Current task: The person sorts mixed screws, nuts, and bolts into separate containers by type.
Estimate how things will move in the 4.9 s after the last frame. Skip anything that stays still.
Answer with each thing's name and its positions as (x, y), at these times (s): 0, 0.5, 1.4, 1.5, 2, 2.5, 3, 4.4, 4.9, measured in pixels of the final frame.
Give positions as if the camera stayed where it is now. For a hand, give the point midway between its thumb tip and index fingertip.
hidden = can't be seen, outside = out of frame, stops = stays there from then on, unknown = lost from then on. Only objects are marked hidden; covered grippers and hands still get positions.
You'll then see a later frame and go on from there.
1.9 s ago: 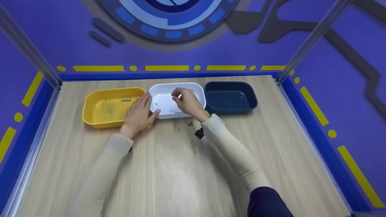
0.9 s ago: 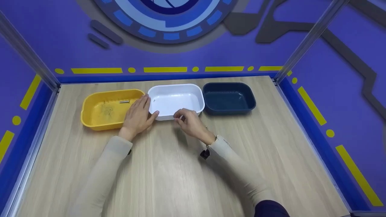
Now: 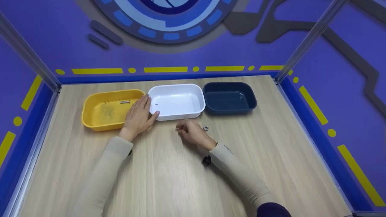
small screw: hidden hidden hidden (178, 126) (178, 119) (176, 110) (175, 104) hidden hidden
right hand: (180, 132) (181, 134) (182, 131) (182, 130) (181, 121) (179, 113) (177, 107) (175, 95) (179, 99)

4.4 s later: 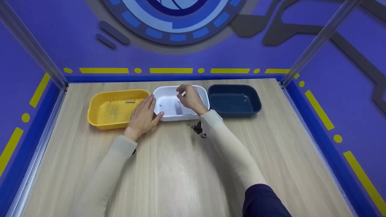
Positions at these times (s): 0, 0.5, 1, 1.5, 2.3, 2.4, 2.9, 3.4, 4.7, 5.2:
right hand: (180, 96) (183, 100) (186, 107) (189, 114) (191, 127) (191, 128) (191, 130) (191, 131) (190, 129) (189, 121)

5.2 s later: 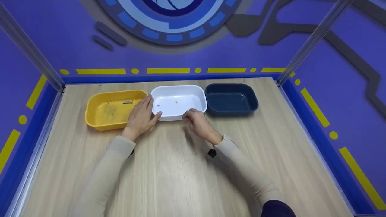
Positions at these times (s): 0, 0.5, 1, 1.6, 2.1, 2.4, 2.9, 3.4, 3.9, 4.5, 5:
small screw: (183, 118) (184, 108) (186, 99) (187, 103) (187, 106) stops
right hand: (187, 121) (187, 110) (189, 101) (190, 97) (191, 96) (193, 95) (207, 96) (223, 97) (237, 101) (247, 104) (251, 104)

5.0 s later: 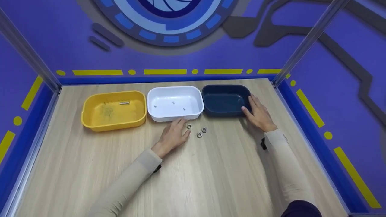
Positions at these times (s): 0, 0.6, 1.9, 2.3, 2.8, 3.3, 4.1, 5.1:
silver hex nut: (189, 126) (189, 126) (191, 128) (195, 124) (204, 117) (213, 107) (219, 98) hidden
left hand: (191, 128) (191, 129) (195, 131) (198, 128) (207, 121) (216, 111) (221, 101) (219, 99)

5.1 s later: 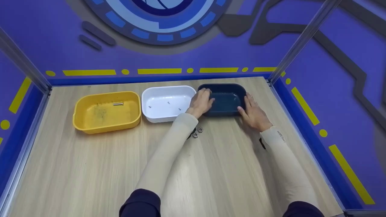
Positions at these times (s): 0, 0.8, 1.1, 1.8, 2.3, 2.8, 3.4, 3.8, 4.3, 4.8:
left hand: (215, 99) (216, 101) (216, 105) (216, 117) (210, 126) (204, 133) (199, 136) stops

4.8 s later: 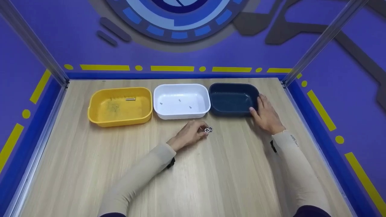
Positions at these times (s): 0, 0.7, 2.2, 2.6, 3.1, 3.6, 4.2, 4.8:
silver hex nut: (207, 130) (213, 119) (232, 91) (233, 89) (232, 88) (231, 89) hidden hidden
left hand: (211, 134) (217, 123) (236, 95) (236, 93) (235, 92) (235, 91) (234, 90) (234, 98)

